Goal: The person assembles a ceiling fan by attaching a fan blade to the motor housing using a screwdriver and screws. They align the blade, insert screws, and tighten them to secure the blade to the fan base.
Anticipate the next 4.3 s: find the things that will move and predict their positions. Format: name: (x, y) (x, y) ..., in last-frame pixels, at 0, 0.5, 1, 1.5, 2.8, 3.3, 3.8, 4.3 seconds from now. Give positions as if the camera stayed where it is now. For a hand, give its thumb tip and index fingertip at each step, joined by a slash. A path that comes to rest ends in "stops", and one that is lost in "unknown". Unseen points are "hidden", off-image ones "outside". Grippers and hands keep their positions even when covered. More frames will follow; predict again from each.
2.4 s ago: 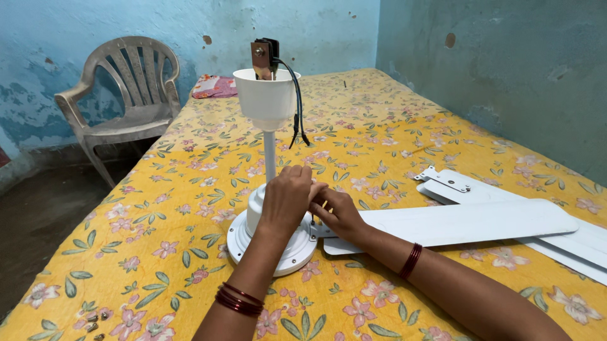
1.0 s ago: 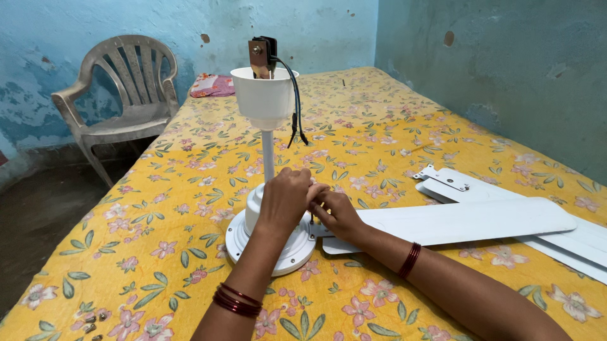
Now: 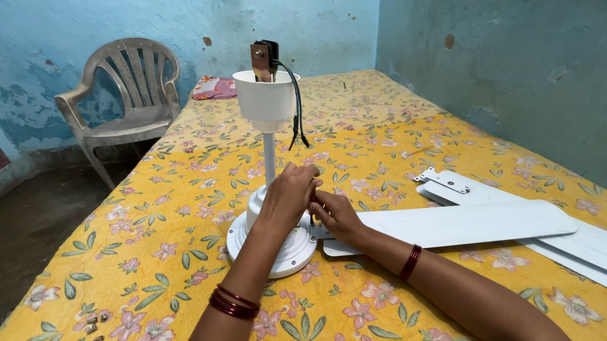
red-handled screwdriver: (312, 202) (311, 206) (312, 205) (312, 205) hidden (344, 202) stops
left hand: (319, 181)/(315, 176) (321, 183)/(307, 181) (319, 178)/(301, 187) (319, 183)/(311, 183) (282, 183)/(260, 192) (281, 213)/(250, 190) (281, 238)/(243, 206) (278, 238)/(243, 207)
right hand: (310, 204)/(311, 206) (309, 205)/(308, 205) (308, 213)/(307, 205) (308, 209)/(308, 204) (324, 201)/(333, 197) (309, 224)/(319, 223) (309, 224)/(318, 222) (316, 225)/(317, 222)

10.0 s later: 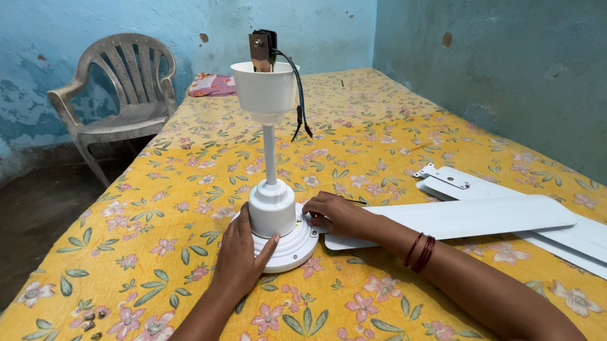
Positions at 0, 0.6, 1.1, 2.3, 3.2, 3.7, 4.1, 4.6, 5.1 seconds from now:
small metal screw: (308, 217) hidden hidden (283, 232) (283, 233) (285, 234) (283, 232) (276, 233) hidden
left hand: (277, 236)/(243, 206) (277, 237)/(243, 205) (277, 236)/(244, 205) (281, 239)/(274, 223) (278, 237)/(275, 230) (281, 239)/(278, 233) (279, 239)/(280, 231) (272, 238)/(272, 231) (134, 269)/(132, 260)
right hand: (312, 223)/(306, 216) (313, 223)/(311, 217) (315, 223)/(311, 219) (292, 230)/(289, 225) (292, 235)/(286, 228) (295, 237)/(290, 230) (292, 238)/(287, 230) (290, 239)/(283, 233) (285, 264)/(275, 258)

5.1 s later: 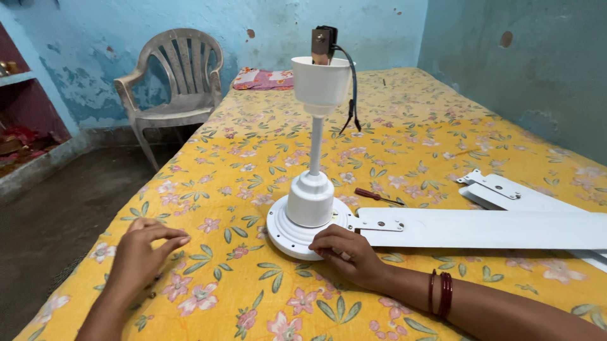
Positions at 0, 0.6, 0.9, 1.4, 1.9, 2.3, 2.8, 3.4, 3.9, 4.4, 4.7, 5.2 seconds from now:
left hand: (185, 242)/(184, 234) (192, 256)/(190, 251) (196, 259)/(193, 252) (145, 268)/(144, 266) (153, 286)/(155, 283) (154, 289)/(156, 288) (144, 272)/(145, 266) (151, 279)/(156, 270) (150, 269)/(151, 259) (154, 275)/(154, 263) (159, 278)/(159, 267) (159, 267)/(161, 260)
right hand: (323, 254)/(313, 247) (321, 265)/(313, 256) (318, 269)/(311, 260) (315, 271)/(303, 267) (215, 276)/(203, 266) (188, 261)/(184, 259) (193, 258)/(177, 250) (175, 287)/(158, 279) (187, 264)/(180, 260) (180, 275)/(173, 271) stops

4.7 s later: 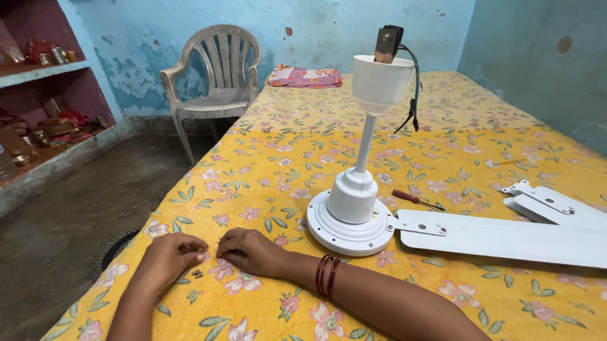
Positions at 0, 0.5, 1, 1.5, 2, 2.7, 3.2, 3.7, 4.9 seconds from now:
red-handled screwdriver: (417, 200) (417, 200) (417, 200) (417, 200) (417, 200) (417, 200) (417, 200) hidden (401, 194)
small metal screw: hidden hidden (201, 248) (201, 248) (201, 248) (199, 248) hidden hidden (396, 228)
left hand: (203, 259)/(203, 250) (202, 249)/(204, 243) (195, 263)/(192, 256) (197, 277)/(195, 271) (197, 259)/(192, 254) (192, 253)/(196, 240) (194, 241)/(197, 223) (316, 262)/(320, 246) (372, 245)/(380, 234)
right hand: (225, 260)/(219, 256) (226, 262)/(220, 258) (226, 263)/(218, 258) (224, 266)/(218, 264) (221, 258)/(212, 251) (221, 262)/(205, 253) (251, 259)/(240, 250) (397, 199)/(394, 195) (399, 199)/(405, 165)

